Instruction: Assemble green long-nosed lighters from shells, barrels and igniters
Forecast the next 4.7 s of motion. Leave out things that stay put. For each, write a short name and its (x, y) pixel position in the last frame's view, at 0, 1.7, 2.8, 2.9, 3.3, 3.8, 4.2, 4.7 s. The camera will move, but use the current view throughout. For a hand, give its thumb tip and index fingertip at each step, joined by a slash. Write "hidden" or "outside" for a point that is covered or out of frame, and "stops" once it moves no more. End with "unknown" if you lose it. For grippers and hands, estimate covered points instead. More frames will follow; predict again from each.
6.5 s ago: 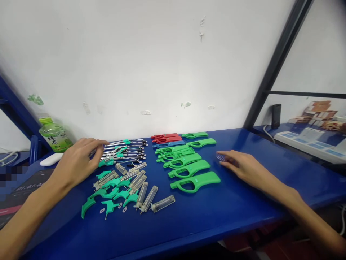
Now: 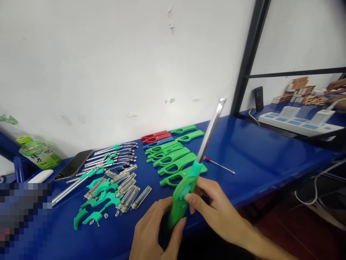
green long-nosed lighter: (189, 182) (162, 217) (165, 218) (166, 217) (165, 219) (166, 227) (167, 222) (164, 225)
small screwdriver with clear and red handle: (217, 164) (217, 164) (223, 155) (227, 148) (228, 163) (229, 177) (219, 209) (216, 211)
left hand: (179, 215)/(179, 205) (149, 226)/(157, 206) (150, 224)/(163, 205) (149, 225)/(163, 204) (154, 223)/(164, 206) (147, 222)/(163, 211) (158, 227)/(164, 207) (145, 232)/(162, 215)
right hand: (181, 195)/(186, 204) (191, 217)/(189, 194) (234, 162)/(221, 156) (236, 158)/(227, 151) (220, 172)/(229, 139) (224, 183)/(220, 157) (201, 220)/(192, 201) (200, 214)/(189, 202)

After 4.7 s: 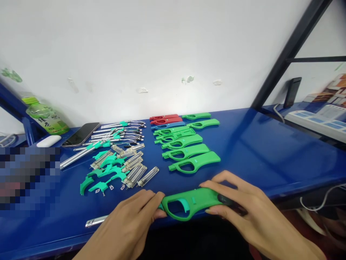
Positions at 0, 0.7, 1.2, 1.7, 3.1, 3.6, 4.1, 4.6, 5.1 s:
green long-nosed lighter: (170, 207) (170, 199) (172, 195) (174, 192) stops
small screwdriver with clear and red handle: (230, 203) (235, 196) (238, 194) (279, 180) (241, 159) (242, 164) (239, 159) (242, 158) (243, 158)
left hand: (150, 209)/(168, 196) (159, 203)/(165, 191) (155, 206)/(165, 192) (168, 203)/(177, 193) (167, 205)/(176, 195) (168, 204)/(177, 194) stops
right hand: (210, 203)/(200, 189) (215, 197)/(207, 185) (221, 191)/(215, 191) (276, 168)/(275, 198) (247, 153)/(239, 145) (248, 159)/(242, 153) (246, 155)/(244, 144) (245, 153)/(244, 139) (237, 161)/(245, 147)

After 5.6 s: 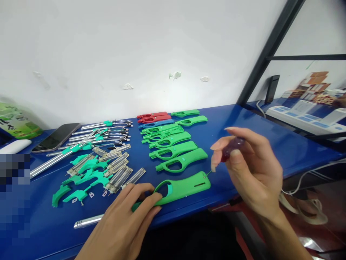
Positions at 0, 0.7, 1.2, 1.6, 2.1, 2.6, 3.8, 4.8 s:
small screwdriver with clear and red handle: (225, 155) (220, 173) (230, 156) (232, 154) (222, 181) (222, 184) (219, 182) (221, 198)
tiny screw: hidden (204, 175) (215, 159) (208, 165) stops
left hand: (154, 208)/(163, 196) (153, 206)/(163, 194) (153, 208)/(162, 194) (154, 208)/(162, 194) (139, 216)/(158, 195) (143, 217)/(156, 196) (142, 212)/(155, 194) (133, 207)/(150, 188)
right hand: (232, 152)/(231, 128) (205, 172)/(206, 178) (216, 155)/(216, 158) (217, 152)/(217, 154) (202, 189)/(196, 171) (202, 189)/(197, 173) (198, 184)/(193, 172) (197, 195)/(191, 185)

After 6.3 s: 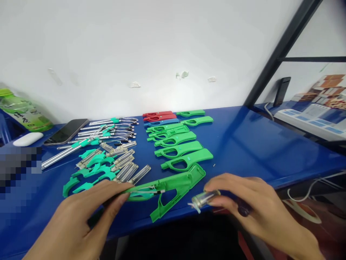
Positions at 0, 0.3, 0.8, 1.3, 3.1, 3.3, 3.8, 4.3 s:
green long-nosed lighter: (143, 193) (145, 194) (146, 194) (154, 193) (150, 191) stops
small screwdriver with clear and red handle: (241, 207) (235, 209) (230, 201) (240, 200) (234, 234) (240, 223) (249, 208) (250, 206)
clear lighter fuel tank: (204, 199) (200, 199) (199, 191) (208, 187) (192, 213) (201, 200) (212, 183) (215, 181)
small metal valve lever: (194, 207) (189, 206) (186, 194) (197, 186) (175, 216) (144, 196) (113, 189) (111, 189)
left hand: (126, 198)/(128, 190) (138, 190)/(142, 183) (137, 186)/(140, 186) (142, 191)/(152, 186) (160, 215)/(170, 219) (135, 196)/(142, 200) (110, 188)/(114, 190) (103, 190)/(106, 192)
right hand: (213, 197)/(207, 192) (209, 200)/(204, 196) (206, 194)/(200, 187) (215, 191)/(210, 183) (208, 210)/(201, 207) (214, 201)/(208, 198) (220, 188)/(214, 182) (220, 185)/(216, 178)

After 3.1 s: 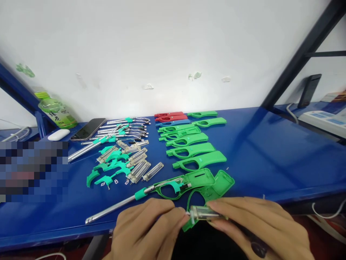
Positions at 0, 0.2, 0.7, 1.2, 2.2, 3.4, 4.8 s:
small screwdriver with clear and red handle: (251, 240) (258, 229) (268, 215) (270, 213) (252, 203) (230, 197) (230, 197)
clear lighter fuel tank: (205, 213) (214, 201) (226, 185) (229, 184) (218, 182) (200, 181) (200, 181)
small metal valve lever: (188, 214) (158, 191) (129, 183) (127, 183) hidden hidden hidden
left hand: (174, 211)/(183, 216) (151, 191)/(157, 195) (127, 182)/(129, 183) (121, 182)/(122, 185) (143, 198)/(144, 190) (134, 194)/(152, 188) (147, 193)/(158, 193)
right hand: (222, 213)/(215, 208) (228, 203)/(222, 200) (234, 192)/(228, 185) (235, 189)/(230, 181) (224, 184)/(218, 178) (206, 186)/(201, 179) (206, 187)/(201, 179)

